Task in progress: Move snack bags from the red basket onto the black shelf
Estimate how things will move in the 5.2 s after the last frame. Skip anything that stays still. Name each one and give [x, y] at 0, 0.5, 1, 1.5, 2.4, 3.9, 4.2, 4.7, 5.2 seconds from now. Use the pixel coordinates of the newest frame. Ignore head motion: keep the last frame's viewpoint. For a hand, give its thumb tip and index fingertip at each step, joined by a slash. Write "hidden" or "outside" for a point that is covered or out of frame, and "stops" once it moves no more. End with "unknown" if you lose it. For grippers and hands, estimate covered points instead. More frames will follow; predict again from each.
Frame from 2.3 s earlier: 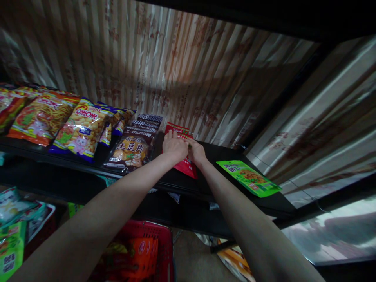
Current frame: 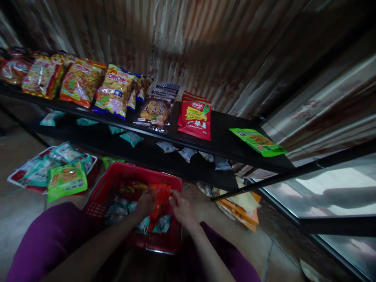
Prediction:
red snack bag with yellow sticks: [135, 190] [135, 190] [142, 189] [154, 190] [163, 190] [163, 178] [158, 175] stops
right hand: [171, 199]/[167, 192] [161, 228]/[156, 222] [165, 208]/[162, 198] [159, 204]/[163, 184] [176, 179]/[172, 180] [173, 187]/[171, 186] [170, 191]/[168, 193] [173, 188]/[169, 194] [169, 194]/[165, 186]

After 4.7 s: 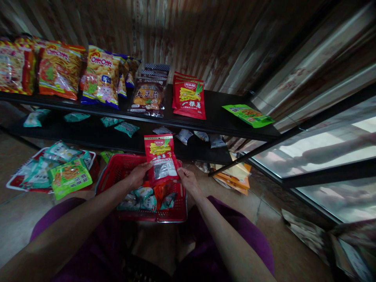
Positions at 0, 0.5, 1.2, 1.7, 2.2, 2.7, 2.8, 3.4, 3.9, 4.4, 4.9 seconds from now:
red snack bag with yellow sticks: [162, 159] [161, 161] [162, 160] [162, 161] [160, 168] [167, 178] [168, 179] [167, 175] [168, 173] [173, 170] [176, 170]
left hand: [154, 163]/[156, 165] [159, 165]/[161, 169] [163, 167]/[164, 169] [148, 153]/[150, 155] [150, 153]/[150, 152] [160, 162]/[161, 163] [160, 162]/[161, 164] [158, 157]/[159, 159] [162, 162]/[162, 161] [166, 175]/[167, 171] [166, 177]/[167, 174]
right hand: [176, 168]/[173, 173] [173, 173]/[169, 167] [169, 174]/[168, 163] [174, 173]/[172, 170] [179, 164]/[175, 164] [180, 158]/[179, 159] [180, 158]/[179, 159] [181, 159]/[180, 159] [180, 159]/[180, 159] [185, 157]/[183, 157] [188, 156]/[186, 155]

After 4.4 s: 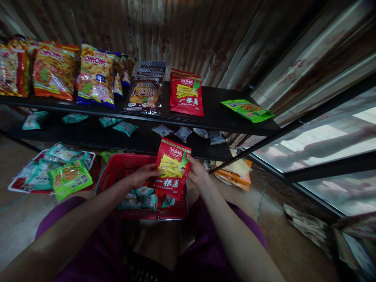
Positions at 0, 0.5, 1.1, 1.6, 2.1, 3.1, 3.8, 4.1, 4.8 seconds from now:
red snack bag with yellow sticks: [172, 168] [175, 168] [163, 157] [166, 160] [167, 153] [165, 156] [162, 156] [164, 163] [166, 168]
left hand: [164, 173]/[166, 169] [165, 175]/[166, 172] [159, 166]/[158, 164] [159, 171]/[161, 164] [159, 169]/[154, 169] [158, 168]/[152, 170] [158, 164]/[157, 161] [158, 165]/[157, 164] [160, 174]/[160, 170]
right hand: [184, 155]/[182, 154] [187, 153]/[184, 153] [172, 173]/[173, 171] [176, 172]/[176, 169] [176, 171]/[178, 169] [173, 173]/[176, 167] [171, 175]/[172, 172] [174, 170]/[172, 172] [176, 173]/[174, 177]

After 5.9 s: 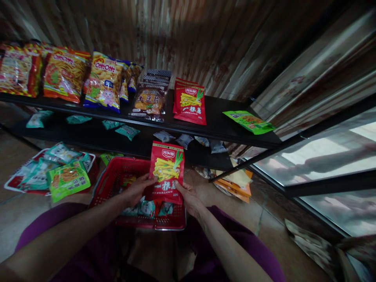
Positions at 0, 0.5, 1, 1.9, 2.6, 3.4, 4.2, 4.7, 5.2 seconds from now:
red snack bag with yellow sticks: [166, 172] [166, 176] [167, 176] [169, 172] [174, 171] [206, 98] [195, 103] stops
left hand: [160, 179]/[160, 176] [160, 179]/[160, 180] [160, 180]/[162, 181] [160, 180]/[163, 180] [165, 176]/[166, 178] [190, 107]/[190, 111] [184, 103]/[183, 106] [188, 102]/[183, 94] [192, 105]/[181, 97]
right hand: [174, 182]/[170, 183] [175, 184]/[170, 187] [176, 185]/[171, 183] [179, 181]/[172, 180] [182, 180]/[175, 180] [213, 108]/[208, 111] unknown

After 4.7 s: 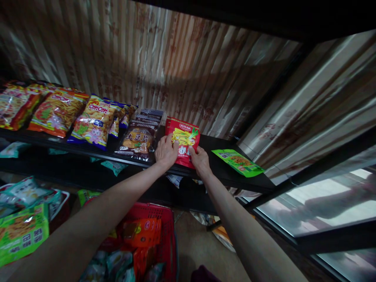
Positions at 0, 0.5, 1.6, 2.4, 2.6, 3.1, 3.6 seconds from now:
left hand: [175, 142]/[171, 134] [179, 146]/[168, 136] [183, 150]/[180, 138] [183, 149]/[180, 137] [183, 149]/[180, 137] [184, 148]/[175, 135] [183, 142]/[170, 131]
right hand: [189, 146]/[187, 147] [189, 146]/[194, 141] [188, 137]/[189, 136] [189, 138]/[189, 135] [189, 138]/[189, 135] [189, 138]/[190, 136] [188, 139]/[196, 133]

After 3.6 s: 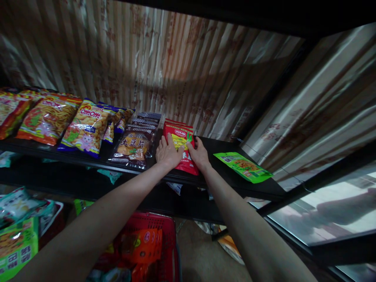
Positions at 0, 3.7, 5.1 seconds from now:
left hand: [182, 146]/[168, 134] [193, 147]/[188, 133] [179, 170]/[177, 153]
right hand: [187, 142]/[195, 136] [188, 137]/[191, 134] [173, 141]/[170, 138]

